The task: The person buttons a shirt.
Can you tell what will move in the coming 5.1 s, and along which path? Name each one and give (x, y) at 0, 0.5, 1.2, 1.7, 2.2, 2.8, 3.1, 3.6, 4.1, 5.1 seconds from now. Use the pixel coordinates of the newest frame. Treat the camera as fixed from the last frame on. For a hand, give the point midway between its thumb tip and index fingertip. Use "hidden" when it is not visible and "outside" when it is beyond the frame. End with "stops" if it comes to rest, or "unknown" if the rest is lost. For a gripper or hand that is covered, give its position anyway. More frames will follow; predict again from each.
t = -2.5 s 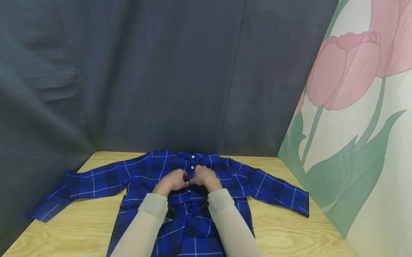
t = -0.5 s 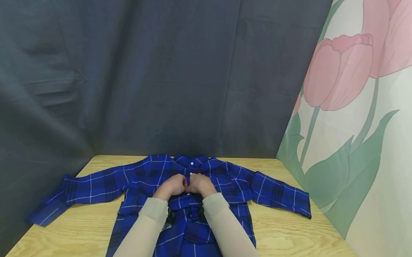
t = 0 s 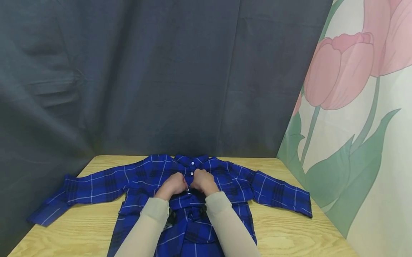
left hand: (188, 189) (190, 189) (190, 190) (190, 189) (193, 186) (194, 182) (194, 181) (194, 178) stops

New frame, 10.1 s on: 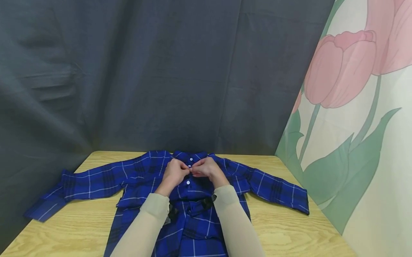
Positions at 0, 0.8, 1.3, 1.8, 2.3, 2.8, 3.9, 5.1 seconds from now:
left hand: (194, 171) (192, 171) (192, 169) (190, 184) (184, 176) (191, 190) (187, 189) (189, 186)
right hand: (195, 170) (196, 170) (197, 169) (196, 173) (200, 161) (197, 186) (198, 189) (204, 187)

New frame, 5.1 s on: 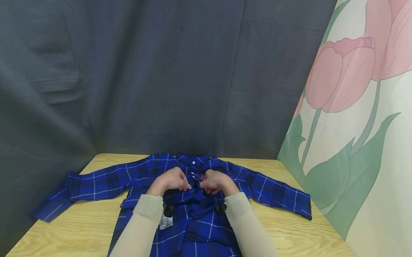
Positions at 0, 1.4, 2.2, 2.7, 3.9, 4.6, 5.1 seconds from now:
left hand: (192, 188) (194, 181) (195, 175) stops
right hand: (207, 189) (199, 181) (197, 174) stops

